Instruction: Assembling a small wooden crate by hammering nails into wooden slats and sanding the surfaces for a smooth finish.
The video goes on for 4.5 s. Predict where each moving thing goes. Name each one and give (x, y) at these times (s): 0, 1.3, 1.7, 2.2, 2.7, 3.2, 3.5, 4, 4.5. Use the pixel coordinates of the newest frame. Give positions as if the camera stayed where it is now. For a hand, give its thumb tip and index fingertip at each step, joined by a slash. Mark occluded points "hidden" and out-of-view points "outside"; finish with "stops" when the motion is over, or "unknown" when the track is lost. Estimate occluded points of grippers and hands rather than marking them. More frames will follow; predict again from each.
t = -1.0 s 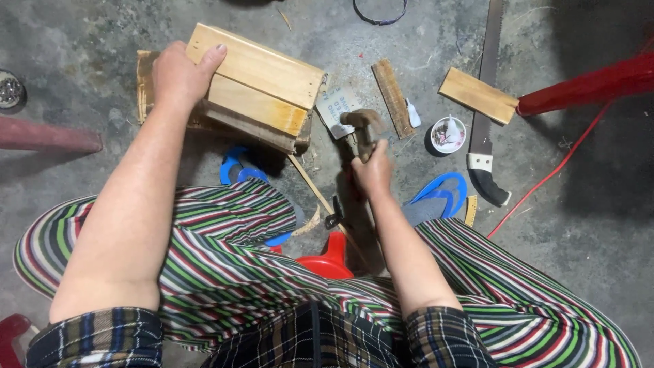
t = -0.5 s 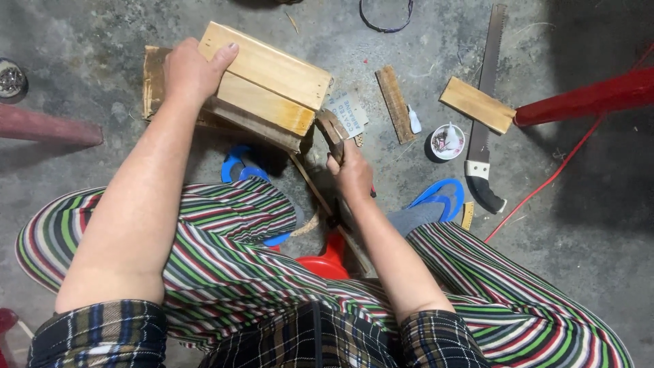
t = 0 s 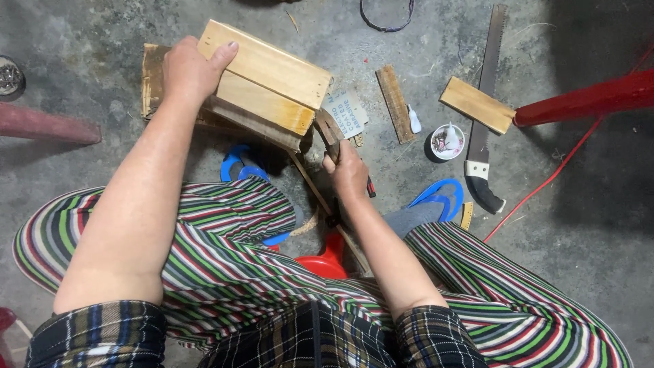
claw hammer: (332, 141) (341, 139) (326, 146) (331, 145) (329, 145) (331, 144) (331, 134) (336, 130) (332, 127)
right hand: (326, 160)/(340, 156) (337, 158)/(345, 154) (324, 171)/(326, 135) (323, 164)/(336, 159) (319, 162)/(333, 156) (321, 162)/(333, 160) (321, 151)/(328, 148) (330, 146)/(331, 144) (326, 144)/(323, 140)

